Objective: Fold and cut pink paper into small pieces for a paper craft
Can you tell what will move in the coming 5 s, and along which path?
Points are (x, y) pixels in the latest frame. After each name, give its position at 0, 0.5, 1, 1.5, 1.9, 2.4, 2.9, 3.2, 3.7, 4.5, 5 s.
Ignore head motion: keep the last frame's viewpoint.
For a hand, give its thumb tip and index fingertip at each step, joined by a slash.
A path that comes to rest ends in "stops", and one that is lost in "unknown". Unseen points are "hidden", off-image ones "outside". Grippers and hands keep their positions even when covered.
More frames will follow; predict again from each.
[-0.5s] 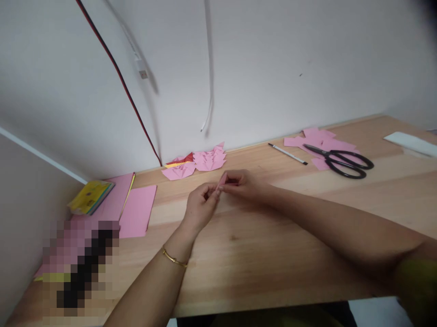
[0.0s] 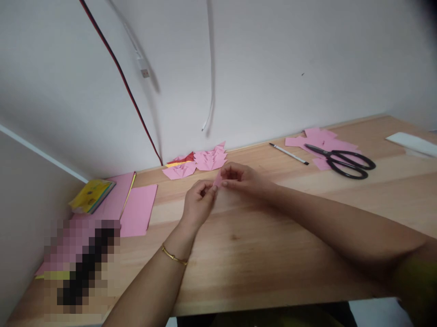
left hand: (217, 187)/(218, 188) (218, 188)/(219, 186) (220, 189)/(220, 187) (220, 190)/(221, 192) (218, 191)/(222, 186) (218, 189)/(219, 190) (215, 186)/(215, 189) (217, 187)/(214, 189) (217, 186)/(217, 189) (208, 181)/(207, 184) (220, 187)/(218, 190)
right hand: (222, 184)/(222, 179) (221, 187)/(223, 187) (222, 189)/(223, 188) (221, 191)/(224, 191) (220, 191)/(223, 191) (221, 189)/(223, 188) (226, 169)/(231, 175) (220, 189)/(223, 188) (221, 191)/(224, 196) (220, 192)/(230, 197) (220, 193)/(224, 199)

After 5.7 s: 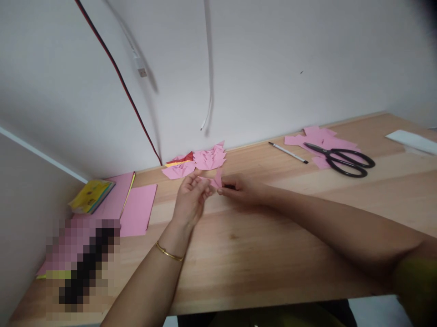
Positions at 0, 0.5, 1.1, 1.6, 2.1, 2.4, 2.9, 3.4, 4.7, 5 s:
small folded pink paper: (216, 183) (214, 185) (214, 186) (212, 184) (214, 185) (213, 183) (216, 183) (217, 185) (213, 173) (214, 174)
left hand: (209, 181)/(205, 175) (218, 186)/(216, 191) (219, 187)/(217, 190) (218, 187)/(215, 188) (222, 186)/(218, 191) (222, 189)/(221, 188) (223, 189)/(221, 191) (224, 189)/(223, 193) (218, 179)/(214, 182) (219, 182)/(217, 185)
right hand: (219, 192)/(225, 197) (218, 195)/(220, 201) (218, 195)/(219, 202) (218, 194)/(220, 198) (218, 188)/(220, 189) (220, 184)/(221, 188) (219, 187)/(220, 187) (220, 187)/(220, 188) (213, 179)/(215, 180) (213, 179)/(216, 181)

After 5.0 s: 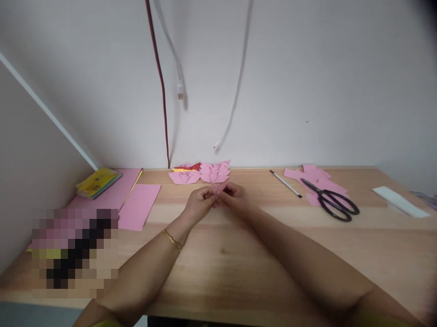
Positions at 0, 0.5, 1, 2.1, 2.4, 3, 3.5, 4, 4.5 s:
small folded pink paper: (218, 188) (217, 189) (218, 188) (222, 186) (217, 189) (216, 189) (214, 190) (213, 192) (210, 194)
left hand: (221, 196)/(219, 199) (220, 195)/(215, 200) (220, 195)/(219, 198) (218, 193)/(218, 192) (219, 193)/(216, 195) (218, 193)/(215, 192) (218, 194)/(215, 193) (216, 193)/(214, 194) (206, 182)/(205, 185)
right hand: (217, 193)/(218, 195) (217, 193)/(219, 196) (217, 193)/(219, 195) (218, 191)/(219, 192) (217, 196)/(217, 198) (216, 197)/(216, 200) (215, 198)/(217, 202) (215, 201)/(219, 204) (216, 202)/(221, 205)

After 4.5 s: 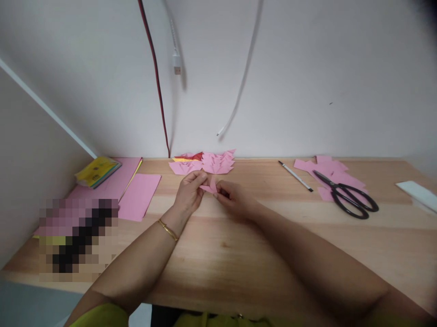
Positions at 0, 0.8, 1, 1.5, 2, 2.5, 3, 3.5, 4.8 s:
left hand: (206, 174)/(206, 176) (221, 186)/(218, 191) (222, 187)/(218, 192) (221, 186)/(217, 191) (220, 186)/(216, 189) (219, 185)/(216, 188) (217, 182)/(214, 185) (207, 174)/(214, 183) (215, 179)/(214, 188)
right hand: (217, 194)/(223, 197) (219, 185)/(221, 188) (224, 180)/(226, 184) (220, 185)/(220, 186) (229, 174)/(229, 177) (218, 189)/(222, 193) (218, 191)/(224, 195) (219, 190)/(222, 194) (216, 193)/(222, 198)

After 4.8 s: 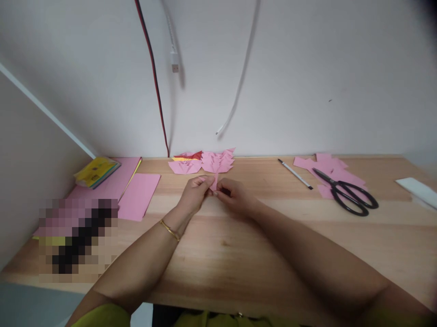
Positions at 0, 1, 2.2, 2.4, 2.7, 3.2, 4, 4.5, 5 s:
small folded pink paper: (214, 185) (218, 182) (219, 180) (223, 182) (225, 181) (219, 178) (224, 180) (225, 181) (220, 178)
left hand: (215, 178)/(214, 187) (222, 186)/(220, 188) (221, 185)/(221, 189) (222, 187)/(222, 191) (221, 189)/(221, 193) (217, 183)/(219, 185) (220, 186)/(224, 189) (220, 185)/(219, 192) (220, 185)/(220, 186)
right hand: (215, 192)/(222, 196) (220, 183)/(222, 186) (220, 183)/(219, 184) (219, 187)/(220, 186) (224, 180)/(226, 181) (224, 179)/(223, 172) (220, 184)/(222, 184) (235, 167)/(235, 173) (220, 183)/(220, 183)

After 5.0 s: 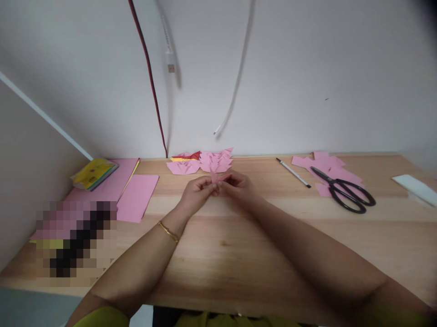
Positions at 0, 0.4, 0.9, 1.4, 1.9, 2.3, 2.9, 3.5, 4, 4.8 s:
right hand: (218, 183)/(219, 183) (231, 169)/(233, 175) (219, 182)/(220, 183) (218, 186)/(220, 187) (218, 183)/(220, 185) (218, 182)/(220, 185) (219, 183)/(220, 184) (215, 189)/(218, 190) (217, 191)/(219, 194) (215, 191)/(222, 198)

